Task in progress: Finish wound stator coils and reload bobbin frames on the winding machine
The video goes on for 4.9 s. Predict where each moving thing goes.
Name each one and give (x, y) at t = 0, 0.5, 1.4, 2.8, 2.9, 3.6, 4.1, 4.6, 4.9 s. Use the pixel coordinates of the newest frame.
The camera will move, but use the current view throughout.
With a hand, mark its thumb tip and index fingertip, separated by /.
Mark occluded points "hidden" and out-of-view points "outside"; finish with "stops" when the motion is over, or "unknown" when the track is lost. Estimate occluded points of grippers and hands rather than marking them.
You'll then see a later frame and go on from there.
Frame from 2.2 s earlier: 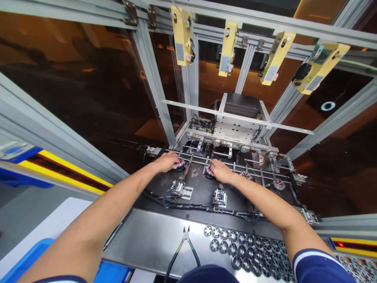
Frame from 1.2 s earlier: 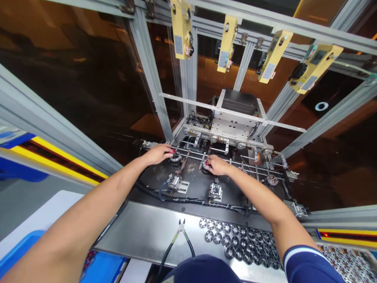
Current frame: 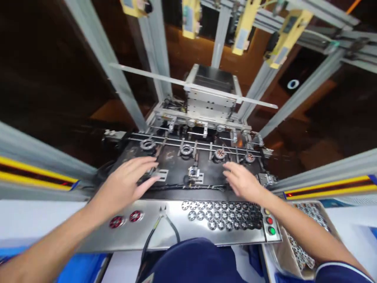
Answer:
copper wound stator coil: (220, 154) (220, 155) (222, 154) (111, 241) (117, 233) (120, 231) stops
copper wound stator coil: (250, 158) (249, 159) (247, 159) (171, 220) (145, 235) (136, 225) stops
empty black bobbin frame: hidden hidden hidden hidden hidden (194, 217) (171, 231) (153, 240) (154, 255)
left hand: (157, 179)/(161, 167) (218, 160)/(220, 155) (224, 157)/(223, 156) (113, 242)/(98, 242) (119, 237)/(108, 236) (127, 241)/(107, 230) (164, 232)/(172, 218) (145, 247)/(155, 227) (150, 263)/(160, 236)
right hand: (230, 180)/(223, 177) (251, 162)/(250, 157) (250, 163)/(249, 160) (176, 222)/(173, 221) (147, 239)/(147, 238) (192, 227)/(192, 221) (168, 238)/(170, 228) (155, 250)/(150, 242) (163, 254)/(153, 258)

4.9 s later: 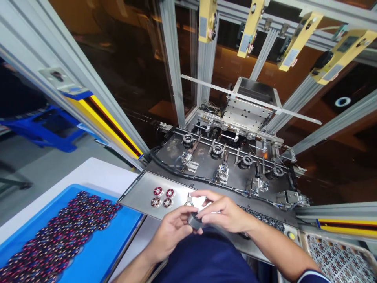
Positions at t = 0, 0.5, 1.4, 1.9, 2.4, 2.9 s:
empty black bobbin frame: (195, 222) (196, 154) (190, 144) (188, 140) stops
left hand: (190, 228)/(196, 211) (158, 195)/(157, 184) (159, 200)/(151, 190) (155, 202)/(147, 191) (176, 208)/(174, 194) (208, 205)/(206, 203)
right hand: (203, 222)/(195, 223) (192, 156)/(192, 162) unknown

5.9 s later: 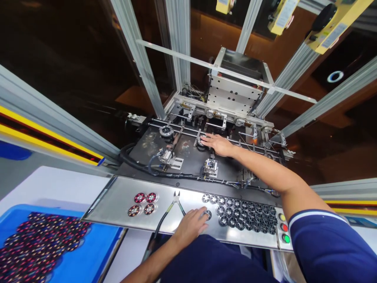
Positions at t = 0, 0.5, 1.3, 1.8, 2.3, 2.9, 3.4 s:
empty black bobbin frame: (207, 215) (192, 225) (211, 242) (238, 151) stops
empty black bobbin frame: hidden hidden hidden (224, 222) (215, 223) (213, 220) (189, 215)
left hand: (206, 223)/(207, 218) (187, 229)/(190, 216) (205, 250)/(218, 231) (213, 230)/(223, 225) (210, 229)/(211, 224) (210, 226)/(216, 219) (184, 218)/(188, 208)
right hand: (214, 146)/(201, 144) (201, 236)/(191, 214) (217, 246)/(214, 257) (242, 151)/(240, 153) (238, 151)/(237, 152) (237, 151)/(236, 151) (246, 154)/(237, 152)

